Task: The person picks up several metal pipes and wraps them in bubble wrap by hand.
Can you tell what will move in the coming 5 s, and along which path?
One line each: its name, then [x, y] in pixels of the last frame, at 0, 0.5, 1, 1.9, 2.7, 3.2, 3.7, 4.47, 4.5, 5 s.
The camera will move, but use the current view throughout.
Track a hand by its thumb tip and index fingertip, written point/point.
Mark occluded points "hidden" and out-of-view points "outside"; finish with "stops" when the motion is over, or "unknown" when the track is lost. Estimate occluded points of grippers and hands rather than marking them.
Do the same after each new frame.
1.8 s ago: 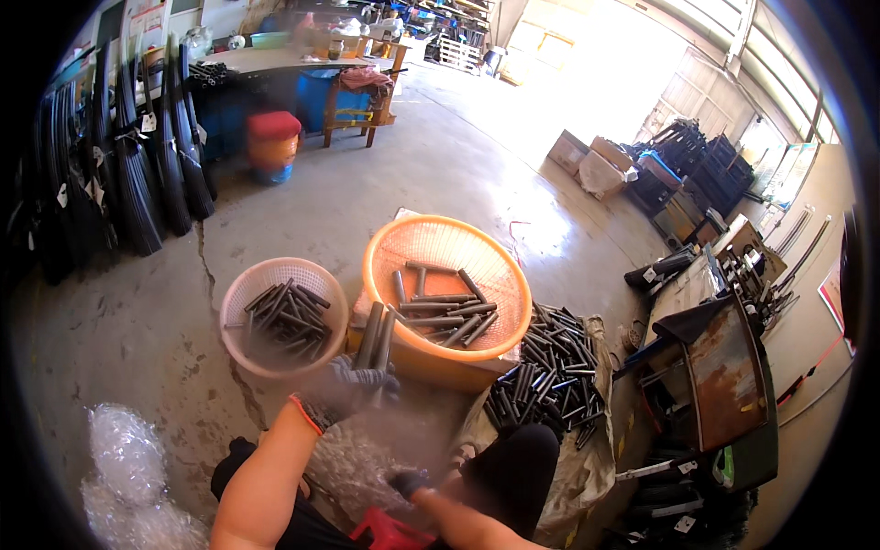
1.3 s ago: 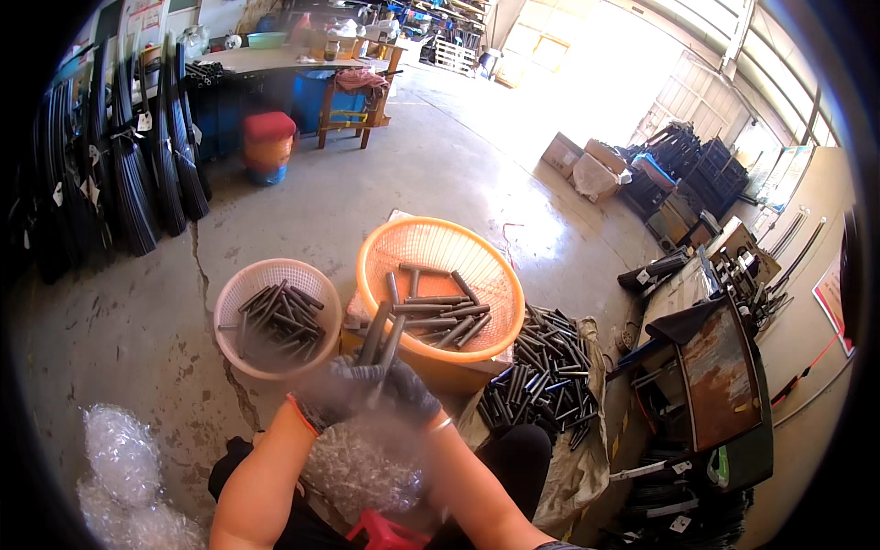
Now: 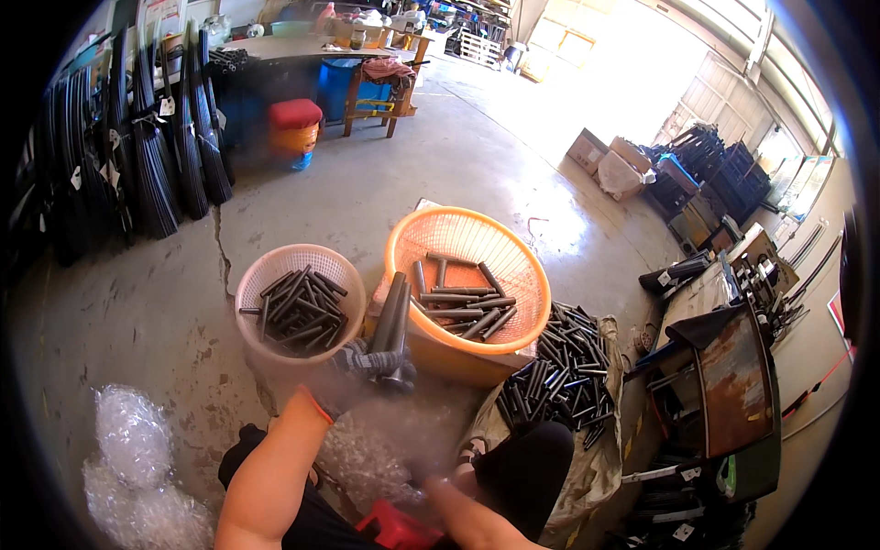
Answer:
pair of black pipes: [392, 327] [383, 339] [377, 326] [378, 322] [368, 315] [350, 308] [384, 314] [280, 273] [295, 267] [316, 283]
left hand: [381, 354]/[391, 351] [380, 371]/[385, 364] [384, 364]/[389, 358] [383, 361]/[388, 357] [372, 360]/[379, 354] [376, 353]/[383, 348] [390, 366]/[398, 361] [326, 294]/[325, 291] [328, 295]/[328, 292] [349, 307]/[351, 309]
right hand: [396, 474]/[394, 458] [364, 404]/[360, 389] [382, 405]/[387, 384] [393, 373]/[383, 363] [373, 409]/[371, 396] [402, 429]/[405, 427] [397, 362]/[376, 349] [398, 466]/[395, 461] [400, 470]/[398, 465] [354, 359]/[341, 364]

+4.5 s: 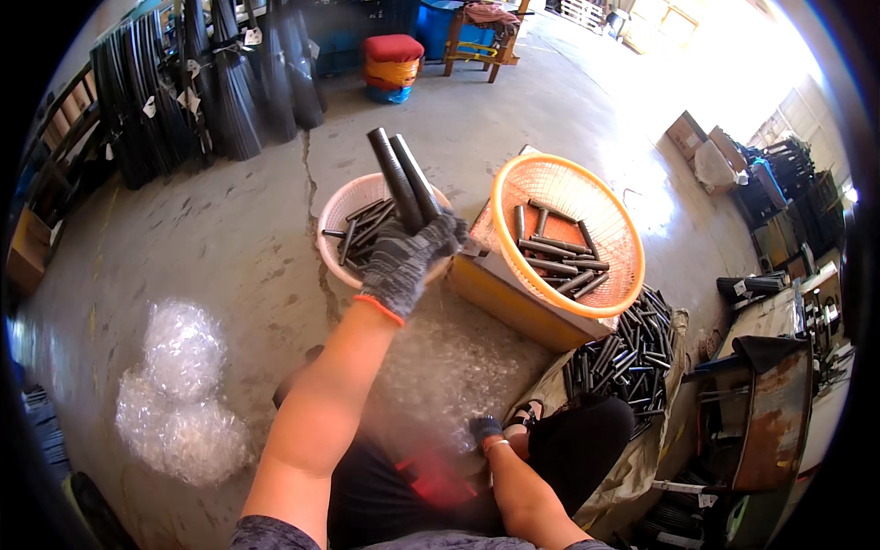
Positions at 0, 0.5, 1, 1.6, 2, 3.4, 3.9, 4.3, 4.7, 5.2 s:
pair of black pipes: [410, 190] [430, 211] [415, 201] [415, 199] [420, 210] hidden hidden hidden hidden hidden
left hand: [442, 225]/[441, 222] [462, 241]/[463, 244] [453, 236]/[454, 231] [441, 232]/[443, 232] [454, 240]/[460, 239] [435, 327]/[436, 311] [440, 338]/[445, 311] [469, 364]/[471, 352] [446, 331]/[455, 307] [451, 335]/[454, 312]
right hand: [455, 421]/[454, 416] [453, 298]/[436, 301] [451, 394]/[454, 388] [441, 409]/[444, 406] [456, 344]/[462, 330] [418, 313]/[417, 303] [432, 401]/[425, 390] [494, 387]/[473, 363] [571, 278]/[577, 260] [527, 258]/[537, 242]

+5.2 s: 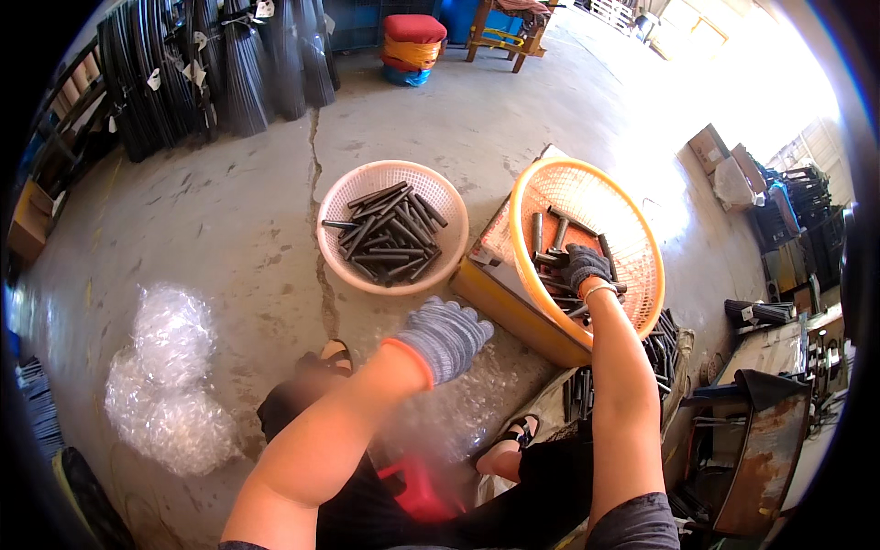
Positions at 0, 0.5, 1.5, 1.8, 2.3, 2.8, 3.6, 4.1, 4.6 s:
pair of black pipes: hidden [575, 242] [556, 320] [554, 320] [531, 321] [524, 360] [511, 363] [483, 374] [470, 371]
clear plastic film strip: hidden hidden hidden hidden hidden hidden hidden [552, 316] [531, 328]
left hand: [466, 357]/[473, 330] [482, 343]/[492, 308] [509, 333]/[496, 314] [524, 363]/[516, 340] [537, 348]/[542, 330] [531, 383]/[532, 368] [548, 370]/[558, 309] [522, 369]/[532, 319] [505, 365]/[521, 316]
right hand: [558, 269]/[571, 252] [579, 261]/[589, 240] [605, 290]/[589, 287] [581, 314]/[576, 282] [532, 335]/[528, 290] [556, 313]/[559, 295] [530, 321]/[533, 308] [560, 295]/[562, 297] [582, 310]/[585, 297]

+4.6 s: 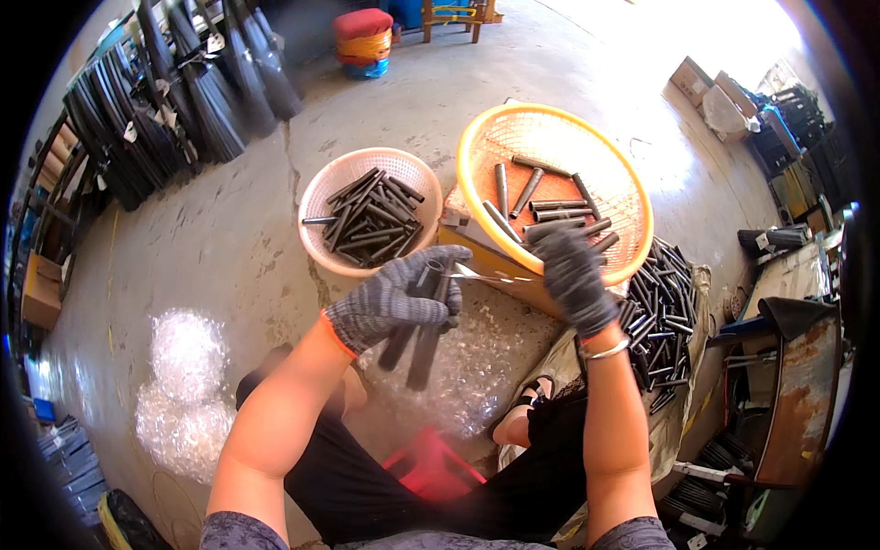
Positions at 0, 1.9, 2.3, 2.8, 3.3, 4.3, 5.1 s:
pair of black pipes: [418, 327] [395, 293] [434, 304] [422, 289] [457, 299] [444, 276] [452, 258]
left hand: [449, 315]/[467, 263] [407, 260]/[420, 260] [445, 271]/[457, 271] [431, 255]/[444, 259] [464, 279]/[471, 277] [469, 270]/[480, 266] [467, 246]/[484, 245]
right hand: [545, 248]/[544, 233] [436, 364]/[440, 356] [440, 308]/[433, 303] [463, 329]/[464, 316] [466, 370]/[469, 360] [471, 396]/[477, 384] [487, 386]/[480, 380]

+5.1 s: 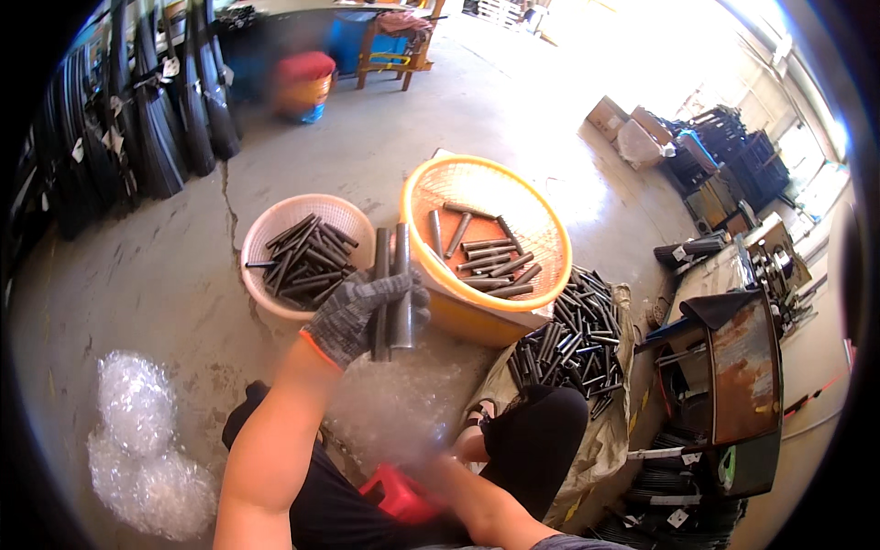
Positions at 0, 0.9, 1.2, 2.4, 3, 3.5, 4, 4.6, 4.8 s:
pair of black pipes: [392, 290] [366, 287] [382, 298] [357, 278] [372, 276] [354, 264] [358, 274] [380, 265] [368, 269]
clear plastic film strip: hidden hidden hidden hidden hidden hidden [379, 362] [390, 353] [395, 348]
left hand: [405, 279]/[413, 279] [381, 285]/[391, 280] [399, 292]/[410, 293] [372, 285]/[380, 278] [382, 281]/[397, 282] [370, 273]/[382, 272] [373, 296]/[383, 292] [391, 282]/[405, 281] [381, 295]/[393, 290]
right hand: [404, 418]/[395, 415] [403, 445]/[399, 432] [383, 334]/[385, 309] [394, 436]/[391, 430] [374, 316]/[365, 320] [387, 388]/[391, 360] [368, 394]/[371, 386] [376, 320]/[374, 306] [368, 371]/[372, 368]

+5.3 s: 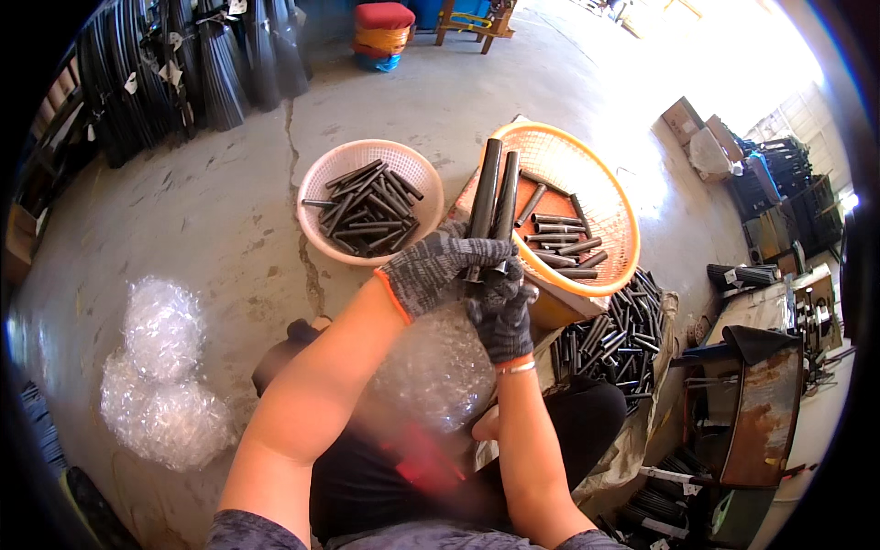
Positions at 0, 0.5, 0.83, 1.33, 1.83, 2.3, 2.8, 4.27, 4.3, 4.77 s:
pair of black pipes: [492, 213] [546, 221] [497, 212] [512, 215] [508, 218] [443, 186] [430, 173] [416, 144] [418, 162] [449, 173]
left hand: [504, 249]/[518, 250] [559, 262]/[568, 264] [509, 255]/[521, 254] [501, 261]/[510, 260] [516, 265]/[530, 262] [487, 230]/[494, 221] [469, 203]/[470, 205] [464, 185]/[464, 186] [455, 190]/[454, 190] [481, 210]/[478, 205]
right hand: [462, 306]/[481, 267] [479, 408]/[486, 397] [473, 296]/[474, 283] [461, 388]/[468, 380] [474, 290]/[476, 275] [510, 281]/[500, 289] [448, 353]/[456, 346] [464, 399]/[465, 391] [458, 407]/[460, 399] [452, 262]/[431, 265]

